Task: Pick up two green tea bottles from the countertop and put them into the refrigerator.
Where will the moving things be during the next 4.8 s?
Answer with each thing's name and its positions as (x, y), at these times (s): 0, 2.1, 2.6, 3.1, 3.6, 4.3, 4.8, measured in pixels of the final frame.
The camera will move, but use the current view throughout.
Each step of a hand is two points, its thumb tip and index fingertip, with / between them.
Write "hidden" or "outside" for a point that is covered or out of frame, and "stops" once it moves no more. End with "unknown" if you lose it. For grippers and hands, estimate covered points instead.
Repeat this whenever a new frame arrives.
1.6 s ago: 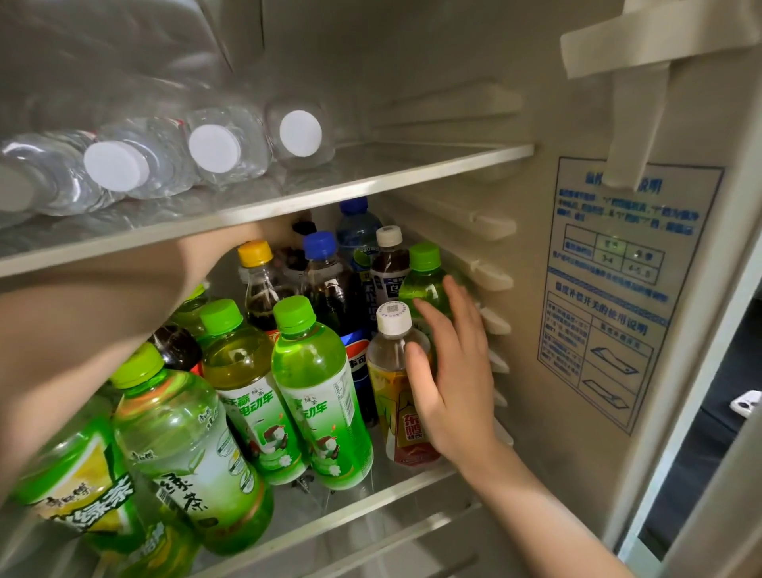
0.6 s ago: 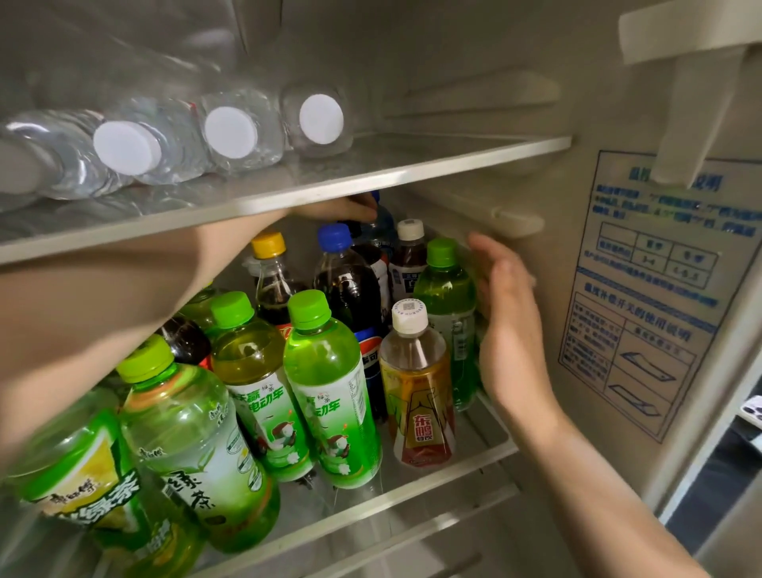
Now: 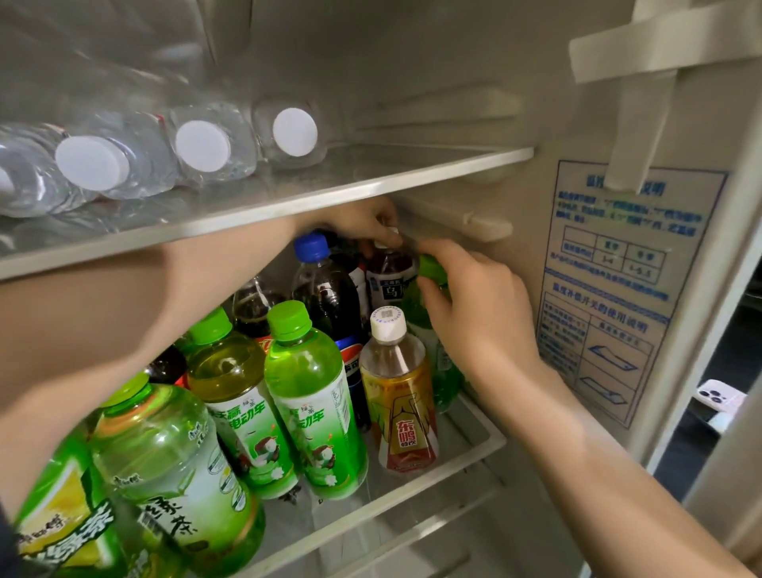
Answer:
black-capped iced tea bottle: (351, 277) (351, 277) (361, 281) (373, 277) (374, 281) (380, 286) (380, 286)
bright green soda bottle with cartoon label: (429, 328) (430, 343) (434, 349) (454, 347) (448, 355) (449, 361) (468, 381)
white-capped oolong tea bottle: (391, 280) (418, 288) (418, 288) (418, 288) (418, 288) (428, 306) (458, 309)
right hand: (419, 272)/(413, 234) (424, 295)/(425, 258) (435, 299)/(435, 260) (459, 300)/(466, 259) (448, 302)/(452, 264) (447, 305)/(451, 265) (481, 337)/(483, 291)

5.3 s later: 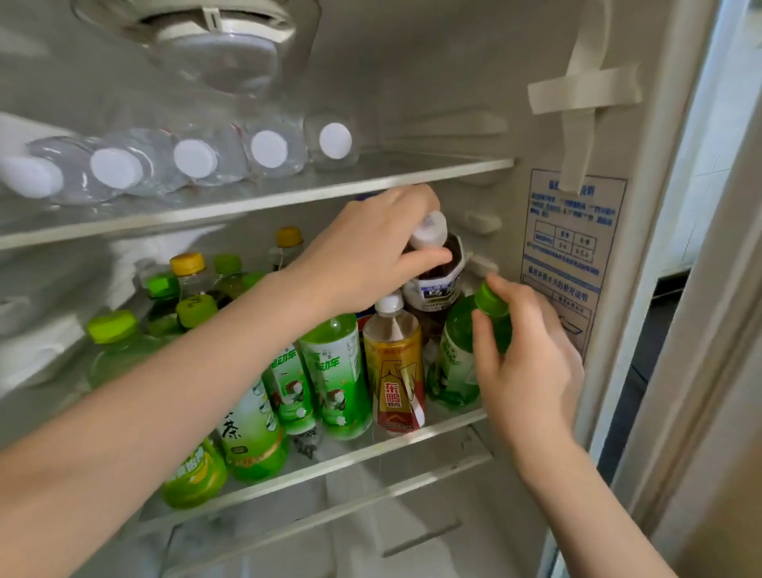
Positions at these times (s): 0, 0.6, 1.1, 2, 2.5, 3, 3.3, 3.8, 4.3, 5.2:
bright green soda bottle with cartoon label: (464, 348) (480, 376) (567, 513) (526, 513) (316, 441) (283, 409) (269, 406) (221, 399) (218, 388) (218, 388)
white-capped oolong tea bottle: (433, 280) (364, 307) (448, 359) (426, 332) stops
green tea bottle with pale green label: (248, 429) (248, 429) (248, 429) (248, 429) (248, 429) (248, 429) (205, 451) (128, 544) (230, 512) (491, 327)
left hand: (450, 246)/(432, 221) (370, 282)/(349, 244) (458, 290)/(438, 264) (263, 306)/(285, 291) (137, 382)/(122, 347) (222, 388)/(202, 320) (116, 437)/(99, 429) outside (141, 433)/(117, 435) (392, 313)/(381, 272)
right hand: (482, 314)/(491, 280) (512, 353)/(529, 319) (584, 458)/(599, 415) (526, 440)/(525, 389) (314, 366)/(310, 325) (269, 340)/(263, 304) (246, 334)/(240, 304) (200, 334)/(199, 303) (305, 373)/(292, 353) (474, 352)/(514, 263)

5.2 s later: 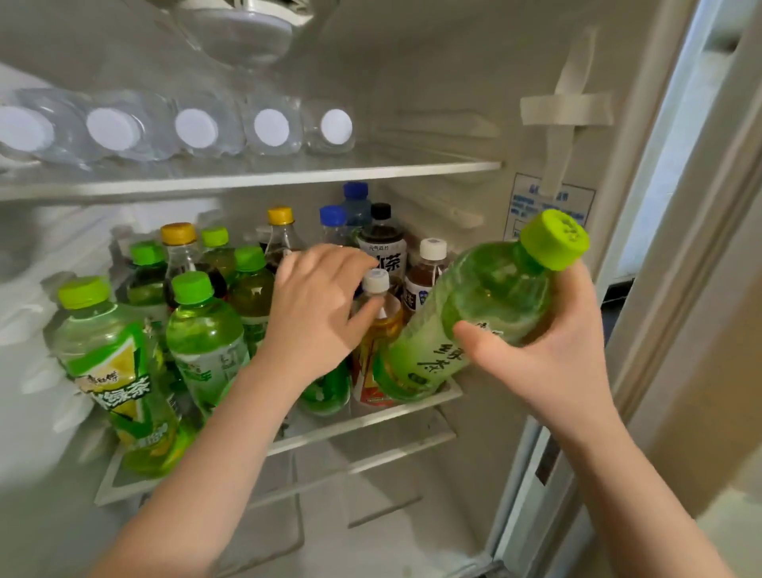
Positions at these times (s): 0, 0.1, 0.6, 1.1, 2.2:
green tea bottle with pale green label: (470, 312) (484, 276) (451, 205) (375, 260) (393, 277)
yellow energy drink bottle with white cap: (377, 340) (377, 340) (360, 349) (348, 355) (356, 344)
left hand: (380, 295)/(371, 257) (383, 320)/(380, 258) (365, 372)/(355, 303) (361, 380)/(348, 311) (370, 363)/(357, 292)
right hand: (462, 327)/(500, 254) (483, 282)/(528, 220) (432, 214)/(491, 160) (364, 275)/(375, 207) (383, 258)/(401, 239)

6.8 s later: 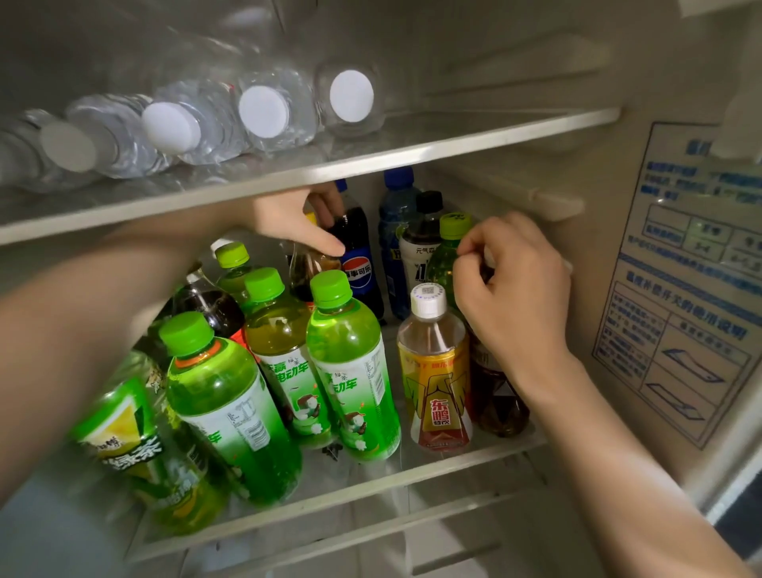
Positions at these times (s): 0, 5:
yellow-capped cola bottle with red label: (312, 265) (291, 247)
left hand: (344, 251)/(344, 220) (296, 215)/(297, 224)

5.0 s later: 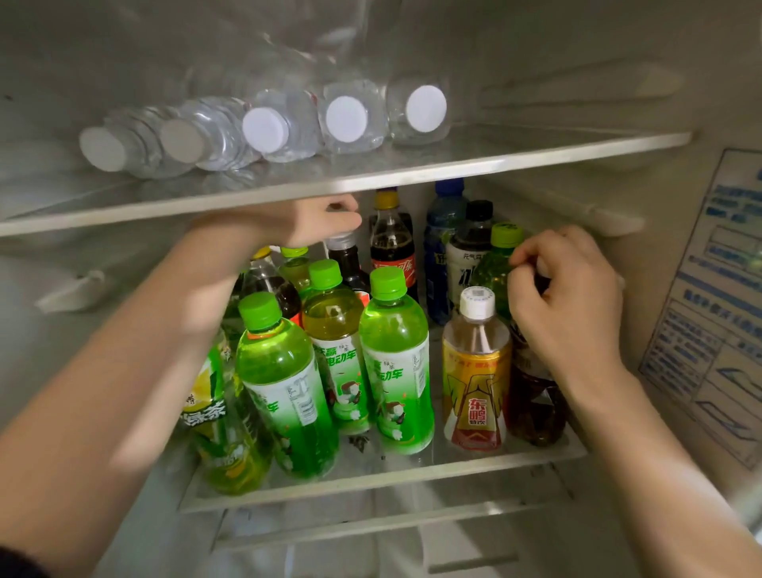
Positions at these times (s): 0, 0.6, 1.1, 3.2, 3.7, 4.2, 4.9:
yellow-capped cola bottle with red label: (274, 292) (274, 292) (270, 289) (390, 250) stops
olive-colored drink bottle with green cap: (338, 348) (338, 348) (338, 348) (437, 303) (438, 311) (424, 322) (308, 273)
bright green soda bottle with cartoon label: (396, 361) (396, 361) (396, 361) (396, 361) (396, 361) (393, 372) (356, 393)
left hand: (353, 214)/(352, 223) (276, 260)/(287, 233) (268, 269)/(282, 237) (400, 232)/(403, 218) (365, 236)/(366, 209) (399, 308)/(398, 268) (343, 310)/(350, 280)
right hand: (525, 264)/(513, 262) (453, 249)/(446, 243) (310, 295)/(330, 273) (426, 244)/(425, 218) (426, 252)/(420, 226) (403, 259)/(393, 233) (322, 277)/(318, 255)

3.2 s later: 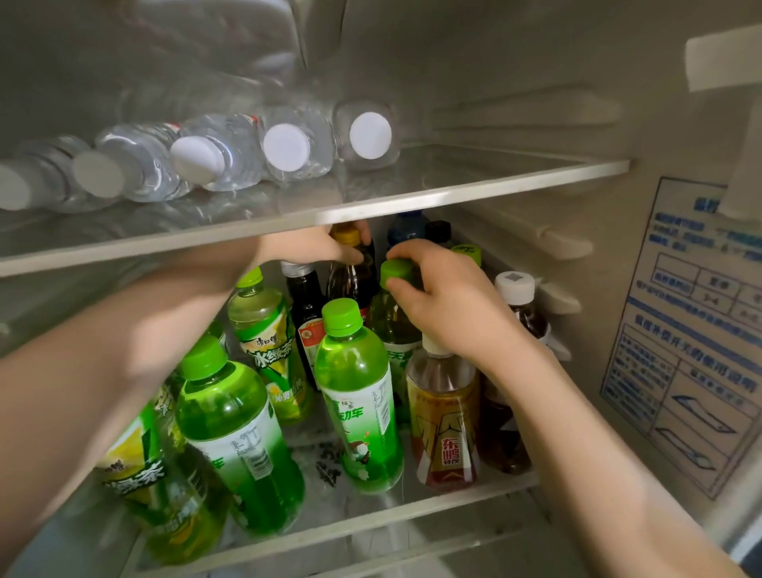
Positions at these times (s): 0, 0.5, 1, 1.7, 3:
yellow-capped cola bottle with red label: (350, 277) (343, 275) (343, 275) (343, 275) (368, 321)
olive-colored drink bottle with green cap: (399, 334) (400, 342) (385, 357) (256, 312) (252, 316)
bright green soda bottle with cartoon label: (358, 399) (358, 399) (357, 409) (318, 435) (319, 435)
left hand: (359, 257)/(362, 243) (321, 266)/(321, 236) (355, 347)/(354, 301) (293, 354)/(302, 317) (295, 351)/(297, 319)
right hand: (384, 273)/(383, 245) (385, 281)/(378, 252) (361, 289)/(350, 261) (274, 312)/(271, 288) (341, 245)/(341, 238)

